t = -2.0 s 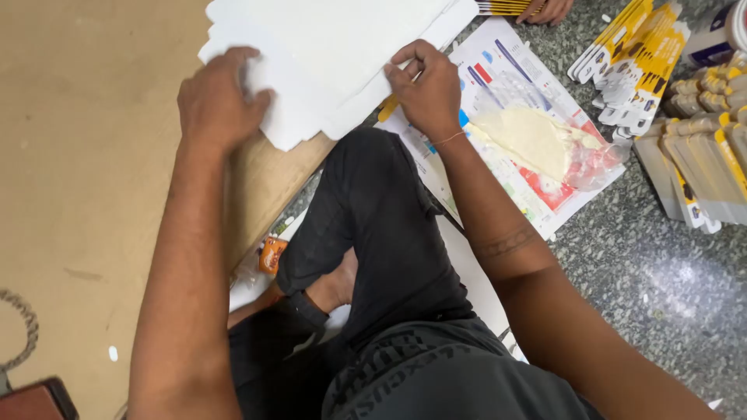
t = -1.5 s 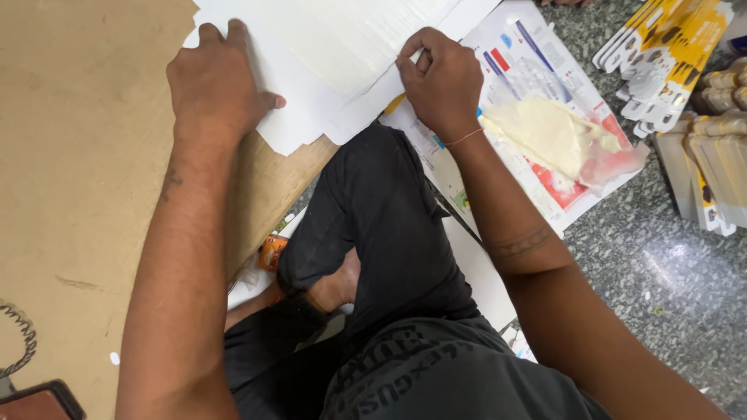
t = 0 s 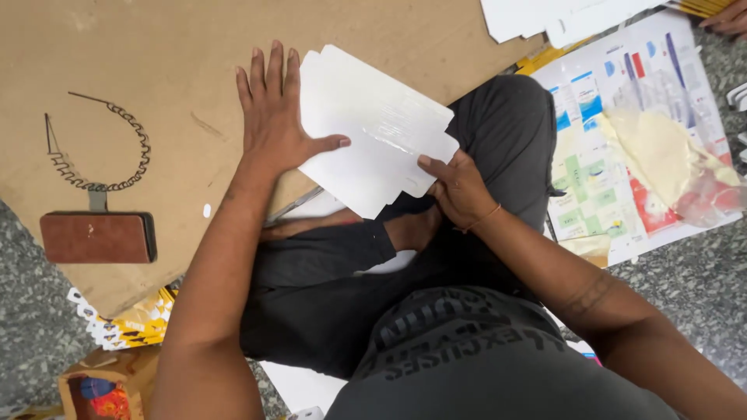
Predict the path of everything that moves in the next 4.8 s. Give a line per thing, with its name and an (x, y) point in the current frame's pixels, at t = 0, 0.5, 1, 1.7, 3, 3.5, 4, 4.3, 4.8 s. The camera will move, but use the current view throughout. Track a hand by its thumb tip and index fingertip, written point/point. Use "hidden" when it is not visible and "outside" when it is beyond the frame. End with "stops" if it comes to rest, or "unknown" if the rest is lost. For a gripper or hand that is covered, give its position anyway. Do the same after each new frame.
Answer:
stack of white die-cut carton blanks: (373, 128) (379, 120) (374, 140) (380, 192) (392, 165) outside hidden hidden hidden
stack of white die-cut carton blanks: (560, 16) (560, 16) (560, 16) (560, 16) (560, 16) (560, 16) (560, 16) (560, 16) outside
left hand: (350, 146)/(290, 54) (352, 148)/(289, 56) (320, 149)/(278, 71) (332, 236)/(331, 208) (335, 217)/(336, 186) outside unknown
right hand: (422, 160)/(419, 141) (424, 149)/(432, 130) (424, 161)/(427, 130) (435, 170)/(439, 149) (482, 119)/(484, 89) (463, 157)/(477, 126) (471, 166)/(472, 141) (486, 166)/(487, 141) (635, 41)/(640, 41)

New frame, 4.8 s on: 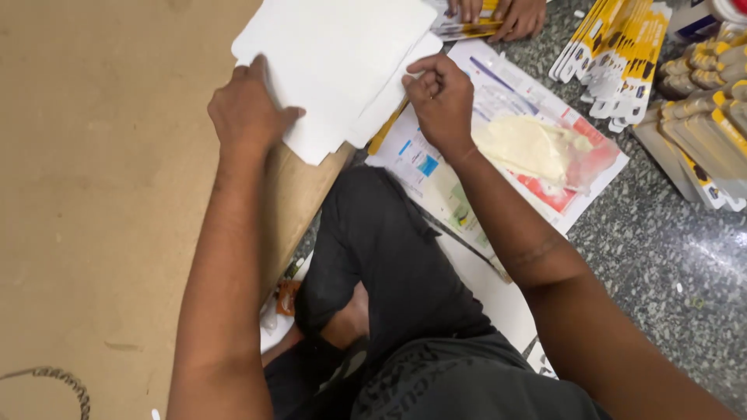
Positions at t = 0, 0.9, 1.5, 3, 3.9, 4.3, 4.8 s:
stack of white die-cut carton blanks: (336, 68) (321, 79) (283, 173) (269, 238) (325, 319) (325, 319) (143, 377)
left hand: (299, 107)/(255, 50) (299, 116)/(259, 60) (247, 204)/(141, 168) (257, 272)/(154, 232) (287, 383)/(284, 340) (292, 378)/(289, 340) (187, 414)/(176, 395)
right hand: (409, 77)/(413, 75) (386, 94)/(386, 79) (335, 193)/(345, 159) (314, 245)/(307, 228) (344, 268)/(327, 252) (343, 266)/(326, 249) (379, 219)/(379, 202)

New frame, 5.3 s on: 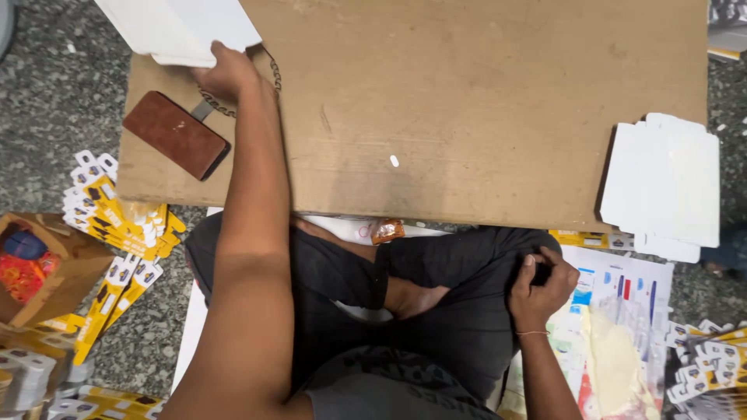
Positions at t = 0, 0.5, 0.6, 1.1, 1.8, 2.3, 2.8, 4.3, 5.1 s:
stack of white die-cut carton blanks: (181, 23) (238, 38) (218, 38) (289, 114) stops
stack of white die-cut carton blanks: (662, 184) (662, 184) (662, 184) (662, 184) (662, 184) (662, 184) (662, 184) (662, 184) (614, 188)
black wavy wire headband: (243, 91) (243, 91) (243, 91) (243, 91) (254, 173) hidden hidden hidden hidden
left hand: (215, 42)/(201, 43) (265, 32)/(253, 42) (257, 28)/(251, 37) (272, 92)/(236, 88) (250, 203)/(248, 192) unknown
right hand: (527, 257)/(543, 251) (523, 262)/(535, 256) (523, 262)/(535, 256) (522, 263)/(535, 256) (540, 305)/(551, 299) unknown

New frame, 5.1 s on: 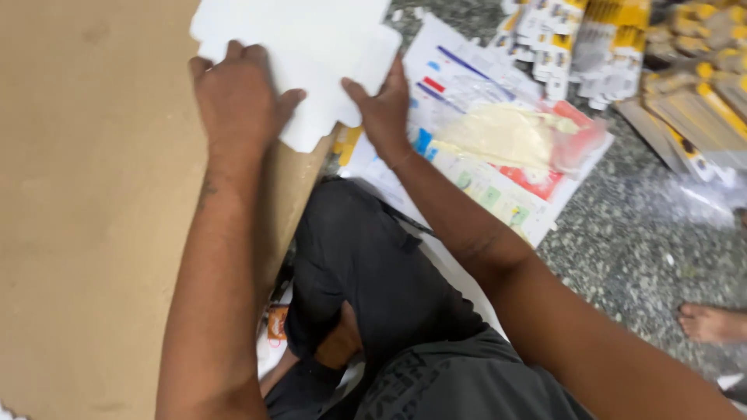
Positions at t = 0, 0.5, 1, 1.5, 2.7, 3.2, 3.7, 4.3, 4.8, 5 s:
stack of white die-cut carton blanks: (298, 56) (221, 179) (302, 176) (324, 169) (276, 124) (268, 113) (267, 91) stops
left hand: (302, 97)/(259, 64) (220, 196)/(207, 198) (290, 205)/(197, 145) (305, 206)/(202, 143) (280, 163)/(169, 118) (244, 177)/(133, 150) (244, 290)/(173, 284) outside outside outside
right hand: (345, 82)/(371, 51) (291, 180)/(298, 140) (342, 190)/(338, 161) (358, 180)/(362, 161) (319, 125)/(363, 71) (285, 150)/(336, 64) (323, 135)/(344, 93) (300, 157)/(312, 146) (256, 209)/(264, 201) (254, 208)/(260, 201)

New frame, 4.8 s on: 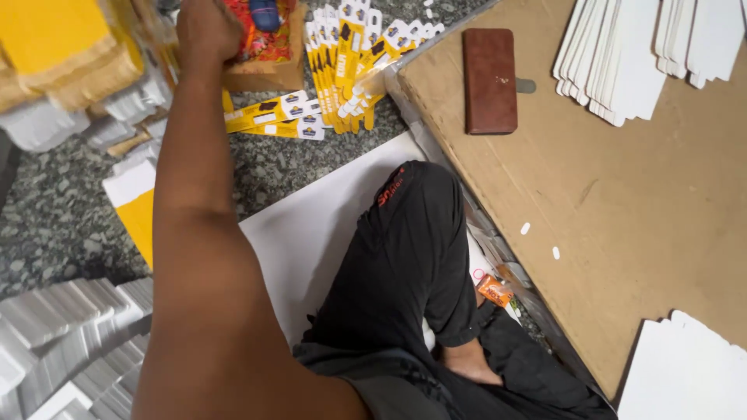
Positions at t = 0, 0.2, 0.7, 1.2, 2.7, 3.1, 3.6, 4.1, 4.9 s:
left hand: (227, 21)/(218, 14) (245, 55)/(222, 34) outside (670, 127)/(670, 120) (595, 414)/(581, 407) outside (679, 372)/(703, 366) (602, 299)/(607, 304) (633, 315)/(613, 315)
right hand: (575, 278)/(573, 282) (590, 291)/(586, 292) (620, 309)/(617, 303) outside outside outside outside (612, 368)/(686, 398) (625, 343)/(628, 339)

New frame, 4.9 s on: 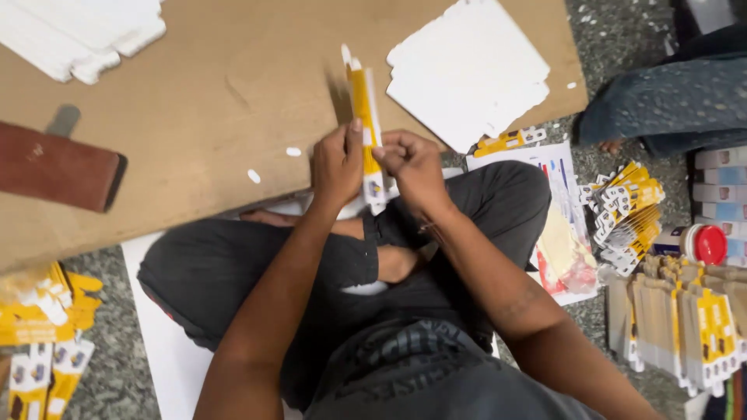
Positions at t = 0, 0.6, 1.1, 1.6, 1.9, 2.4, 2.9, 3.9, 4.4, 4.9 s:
bunch of narrow yellow and white cartons: (365, 131) (340, 106) (331, 136) (347, 141) (347, 148) (349, 136) (333, 123) (346, 135) (314, 129) (312, 152)
left hand: (360, 127)/(361, 138) (340, 120)/(342, 146) (340, 118)/(309, 89) (347, 122)/(331, 86) (346, 126)/(346, 97) (348, 126)/(351, 124) (340, 126)/(321, 78) (351, 122)/(350, 124) (324, 124)/(303, 80) (304, 127)/(311, 113)
right hand: (382, 147)/(381, 142) (357, 182)/(360, 131) (394, 212)/(392, 179) (452, 114)/(529, 87) (400, 192)/(427, 135) (361, 161)/(364, 149) (346, 196)/(349, 148) (368, 156)/(368, 142) (337, 201)/(329, 162) (368, 179)/(374, 142)

